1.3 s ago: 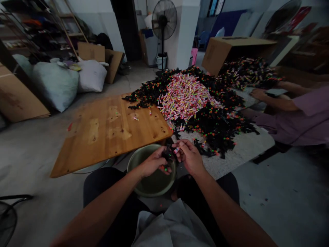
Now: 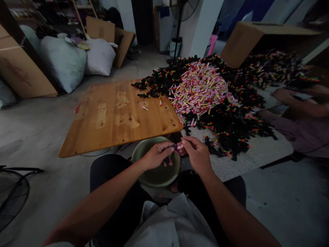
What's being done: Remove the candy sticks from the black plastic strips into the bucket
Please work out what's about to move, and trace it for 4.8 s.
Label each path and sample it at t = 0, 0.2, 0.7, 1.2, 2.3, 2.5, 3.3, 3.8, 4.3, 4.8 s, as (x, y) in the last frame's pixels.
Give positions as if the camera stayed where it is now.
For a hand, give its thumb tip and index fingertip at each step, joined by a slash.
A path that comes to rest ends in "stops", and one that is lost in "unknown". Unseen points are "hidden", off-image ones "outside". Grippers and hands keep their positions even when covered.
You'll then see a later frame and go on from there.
black plastic strip: (170, 152) (171, 152) (162, 167) (162, 167) (162, 167) (162, 167) (162, 167) hidden hidden hidden
pink and white candy stick: (180, 146) (180, 148) (159, 158) hidden hidden hidden hidden hidden hidden hidden
black plastic strip: (187, 129) (187, 129) (187, 129) (188, 132) (167, 126) (169, 128) (171, 130) (167, 137) (168, 163) (168, 163)
pink and white candy stick: (145, 108) (145, 108) (145, 108) hidden (180, 138) (182, 140) (183, 144) (175, 150) hidden hidden
left hand: (176, 149)/(178, 151) (176, 151)/(178, 155) (156, 144)/(157, 145) (146, 110)/(146, 108) (173, 130)/(163, 117) (176, 132)/(170, 123) (180, 134)/(174, 132) (175, 141)/(171, 140) (165, 151)/(165, 147) (198, 143)/(200, 141)
right hand: (183, 140)/(181, 138) (182, 139)/(179, 140) (188, 135)/(185, 137) (188, 137)/(190, 138) (185, 140)/(186, 140) (185, 143)/(182, 137) (186, 145)/(181, 146) (179, 150)/(176, 155) (214, 141)/(213, 144) (216, 137)/(214, 140)

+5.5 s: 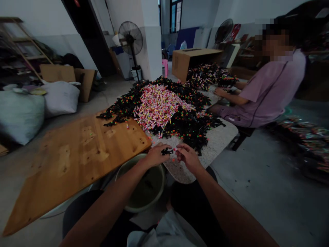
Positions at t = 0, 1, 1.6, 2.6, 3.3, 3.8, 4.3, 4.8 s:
black plastic strip: (167, 151) (153, 162) hidden hidden hidden hidden hidden hidden
pink and white candy stick: (176, 150) (163, 162) hidden hidden hidden hidden hidden hidden
black plastic strip: hidden hidden (183, 152) (147, 155) (144, 155) (144, 157) (143, 167) hidden
pink and white candy stick: hidden hidden hidden hidden (149, 150) (150, 152) (148, 161) hidden
left hand: (168, 155)/(171, 149) (160, 164)/(161, 157) (151, 173)/(150, 167) (147, 149)/(149, 149) (147, 154)/(152, 153) (148, 157)/(152, 160) (149, 172)/(149, 174) (155, 137)/(156, 136)
right hand: (178, 149)/(178, 147) (163, 158)/(164, 158) (185, 155)/(185, 151) (160, 134)/(163, 135) (150, 148)/(150, 148) (149, 148)/(150, 150) (147, 152)/(148, 159) (159, 144)/(158, 142)

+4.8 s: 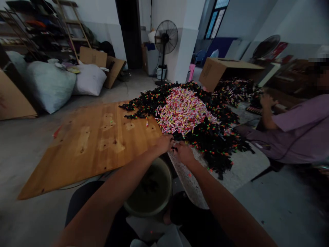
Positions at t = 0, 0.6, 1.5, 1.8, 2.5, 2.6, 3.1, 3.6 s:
black plastic strip: (175, 145) (175, 139) (181, 150) (182, 142) stops
pink and white candy stick: hidden hidden (193, 156) (187, 160) (187, 164) (188, 163) (187, 162) (185, 161)
left hand: (173, 142)/(174, 141) (170, 146)/(172, 139) (185, 150)/(183, 150) (183, 146)/(179, 145) (184, 148)/(179, 146) (184, 148)/(179, 146) (183, 148)/(179, 146) (181, 148)/(178, 146)
right hand: (175, 150)/(174, 148) (178, 147)/(174, 144) (193, 158)/(192, 155) (189, 161)/(187, 158) (190, 163)/(187, 165) (190, 163)/(187, 165) (190, 163)/(186, 163) (188, 163)/(183, 161)

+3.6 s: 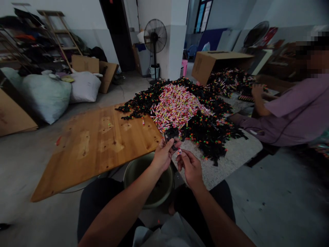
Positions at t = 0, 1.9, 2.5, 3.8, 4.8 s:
right hand: (182, 152)/(179, 152) (171, 131)/(172, 131) (165, 133)/(165, 131) (159, 152)/(158, 149) (167, 134)/(167, 135)

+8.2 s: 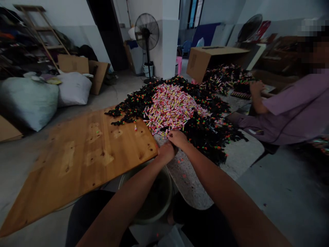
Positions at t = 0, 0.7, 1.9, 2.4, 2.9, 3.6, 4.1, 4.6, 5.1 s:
black plastic strip: (171, 146) (159, 140) (160, 139) (156, 145) hidden hidden hidden hidden hidden
pink and white candy stick: (169, 135) (169, 150) (167, 153) (161, 159) hidden hidden hidden hidden hidden
black plastic strip: hidden hidden hidden hidden (182, 144) (157, 152) (150, 156) (155, 156) (157, 159)
pink and white candy stick: hidden hidden hidden hidden hidden (172, 137) (167, 137) (164, 154) (168, 158)
right hand: (169, 135)/(169, 136) (170, 151)/(168, 149) (166, 157)/(166, 152) (161, 167)/(157, 160) (182, 147)/(186, 145) (170, 137)/(170, 137) (168, 140)/(168, 137) (161, 159)/(159, 150) (164, 161)/(163, 159)

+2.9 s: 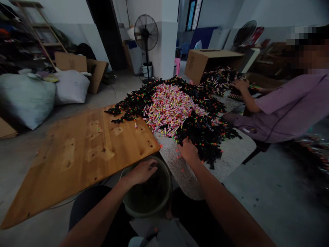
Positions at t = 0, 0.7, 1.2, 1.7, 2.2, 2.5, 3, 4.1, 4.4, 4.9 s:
black plastic strip: (180, 141) (157, 148) (150, 151) (155, 151) (158, 154) (158, 155) (157, 159) hidden hidden hidden
pink and white candy stick: hidden (171, 135) (167, 134) (163, 149) (168, 153) (167, 154) (166, 158) hidden hidden hidden
black plastic strip: hidden hidden hidden hidden hidden hidden hidden (182, 136) (187, 141) (155, 152)
left hand: (157, 167)/(158, 164) (159, 149)/(161, 145) (154, 152)/(154, 150) (159, 153)/(158, 150) (163, 158)/(163, 152) (163, 159)/(163, 152) (162, 164)/(162, 158) (160, 168)/(160, 165) (166, 154)/(167, 154) (157, 144)/(157, 146)
right hand: (180, 144)/(184, 142) (169, 134)/(169, 134) (167, 137)/(167, 134) (161, 154)/(159, 145) (164, 155)/(163, 153) (164, 156)/(163, 154) (163, 161)/(162, 159) (182, 140)/(185, 137) (184, 141)/(184, 140) (170, 139)/(169, 140)

